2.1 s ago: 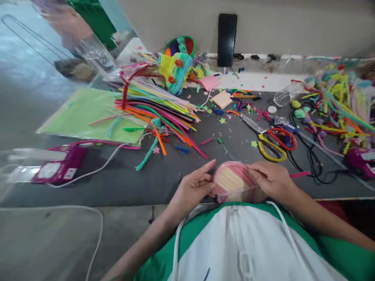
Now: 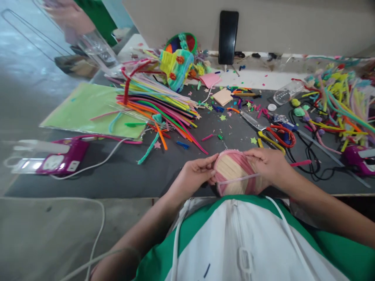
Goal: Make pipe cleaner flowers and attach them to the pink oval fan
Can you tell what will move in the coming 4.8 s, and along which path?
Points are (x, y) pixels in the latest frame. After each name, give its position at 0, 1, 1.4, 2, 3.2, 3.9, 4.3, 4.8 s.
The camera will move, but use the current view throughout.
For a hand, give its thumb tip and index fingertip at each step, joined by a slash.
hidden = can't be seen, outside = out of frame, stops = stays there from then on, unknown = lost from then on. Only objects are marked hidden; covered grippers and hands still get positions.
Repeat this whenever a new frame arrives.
pink oval fan: (236, 173) (241, 164) (236, 162) (239, 165) (245, 164) (245, 167) (246, 172) (245, 174)
left hand: (219, 173)/(219, 155) (220, 158)/(221, 142) (217, 157)/(219, 140) (222, 159)/(223, 141) (227, 162)/(224, 143) (227, 166)/(227, 158) (238, 148)/(244, 139) (241, 148)/(245, 151)
right hand: (250, 158)/(241, 157) (249, 141)/(244, 141) (251, 142)/(242, 140) (254, 144)/(245, 144) (257, 142)/(250, 141) (260, 146)/(250, 146) (255, 149)/(245, 150) (251, 149)/(246, 148)

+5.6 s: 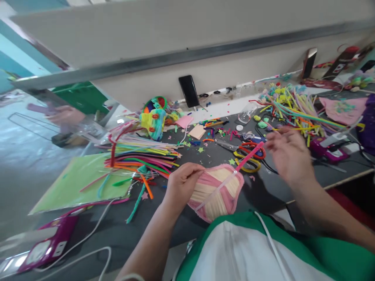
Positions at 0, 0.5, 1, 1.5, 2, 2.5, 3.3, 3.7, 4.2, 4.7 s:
pink oval fan: (216, 192) (224, 196) (223, 196) (221, 194) (218, 196) (217, 198) (220, 204) (221, 204) (221, 206) (222, 208)
left hand: (202, 171)/(205, 172) (211, 175)/(215, 175) (209, 175)/(213, 176) (207, 173)/(211, 174) (206, 176)/(209, 176) (203, 178)/(207, 179) (221, 182)/(228, 180) (222, 183)/(228, 182) (222, 184)/(228, 185) (223, 191)/(229, 191)
right hand: (278, 142)/(281, 129) (234, 173)/(228, 172) (236, 174)/(232, 172) (239, 170)/(232, 166) (232, 170)/(232, 171) (227, 173)/(227, 172) (235, 185)/(232, 172) (239, 184)/(235, 180) (238, 184)/(235, 182) (243, 189)/(239, 193)

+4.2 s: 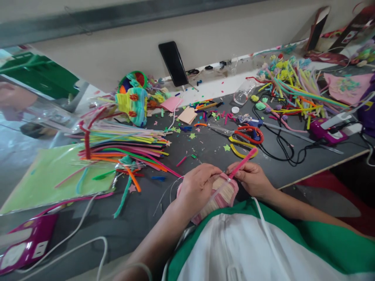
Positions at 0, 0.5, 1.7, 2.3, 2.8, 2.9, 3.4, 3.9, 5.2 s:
pink oval fan: (216, 195) (205, 200) (204, 200) (201, 212) (192, 185) (165, 175) stops
thin metal wire: (168, 187) (168, 185) (172, 183) (166, 172) (179, 148) (181, 144) hidden hidden (207, 132)
left hand: (216, 174)/(223, 175) (217, 182)/(224, 181) (220, 183)/(229, 182) (221, 173)/(227, 169) (214, 157)/(218, 157) (211, 153)/(216, 152) (219, 176)/(228, 166) (171, 127)/(173, 118) (188, 131)/(193, 131)
right hand: (233, 173)/(231, 170) (240, 179)/(235, 183) (235, 179)/(236, 181) (238, 169)/(234, 167) (228, 158)/(228, 159) (231, 149)/(230, 151) (233, 133)/(235, 137) (235, 135)/(234, 139) (226, 144)/(226, 148)

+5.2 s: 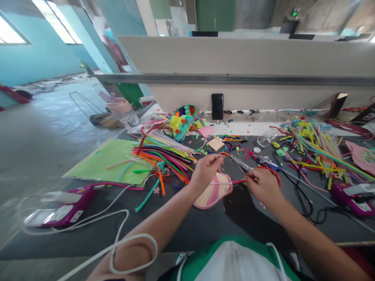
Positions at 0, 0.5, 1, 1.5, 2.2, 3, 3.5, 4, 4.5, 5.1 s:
thin metal wire: (234, 163) (237, 178) (235, 186) (234, 189) (236, 196) (238, 198) (237, 197) (246, 209) (236, 162) (244, 188)
left hand: (222, 158)/(224, 159) (237, 174)/(237, 174) (237, 183)/(237, 184) (238, 187)/(238, 185) (237, 186)/(235, 185) (233, 182)/(231, 185) (230, 180)/(228, 182) (245, 192)/(241, 194) (217, 163)/(219, 162) (219, 173)/(224, 169)
right hand: (247, 177)/(246, 181) (237, 191)/(238, 195) (238, 203)/(240, 208) (239, 207)/(243, 211) (242, 210)/(245, 215) (244, 212)/(248, 215) (246, 212)/(249, 216) (235, 177)/(233, 178) (236, 168)/(237, 171) (234, 171)/(235, 174)

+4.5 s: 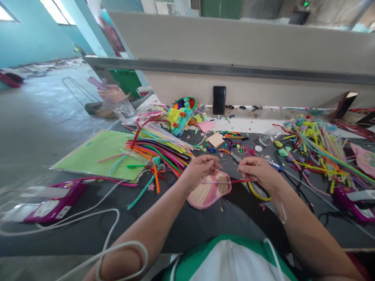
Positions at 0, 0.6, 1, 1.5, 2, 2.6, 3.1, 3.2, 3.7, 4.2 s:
thin metal wire: (237, 162) (245, 189) (245, 188) (240, 195) (244, 189) (242, 185) (238, 184) (239, 184) (239, 185) (240, 182)
left hand: (218, 162)/(219, 161) (218, 172)/(224, 167) (218, 169)/(222, 170) (218, 167)/(221, 170) (217, 167)/(216, 173) (218, 173)/(218, 176) (218, 169)/(217, 173) (216, 167)/(217, 172) (217, 172)/(214, 173) (209, 159)/(208, 161)

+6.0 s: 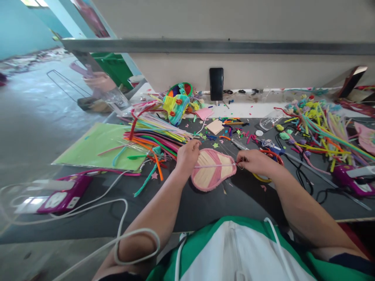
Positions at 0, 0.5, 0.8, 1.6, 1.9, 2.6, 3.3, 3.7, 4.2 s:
thin metal wire: (226, 152) (226, 147) (232, 150) (234, 147) (231, 155) (234, 160) (235, 147) (228, 163) (230, 150)
left hand: (198, 145)/(202, 144) (195, 142)/(199, 141) (211, 150)/(215, 148) (214, 146)/(211, 147) (222, 149)/(223, 150) (232, 155)/(230, 159) (216, 145)/(220, 147) (225, 150)/(232, 153) (213, 143)/(223, 150)
right hand: (240, 164)/(238, 164) (243, 159)/(239, 159) (241, 151)/(233, 153) (244, 151)/(241, 150) (238, 161)/(234, 158) (238, 165)/(234, 165) (247, 153)/(244, 153) (232, 173)/(231, 175) (253, 152)/(247, 152)

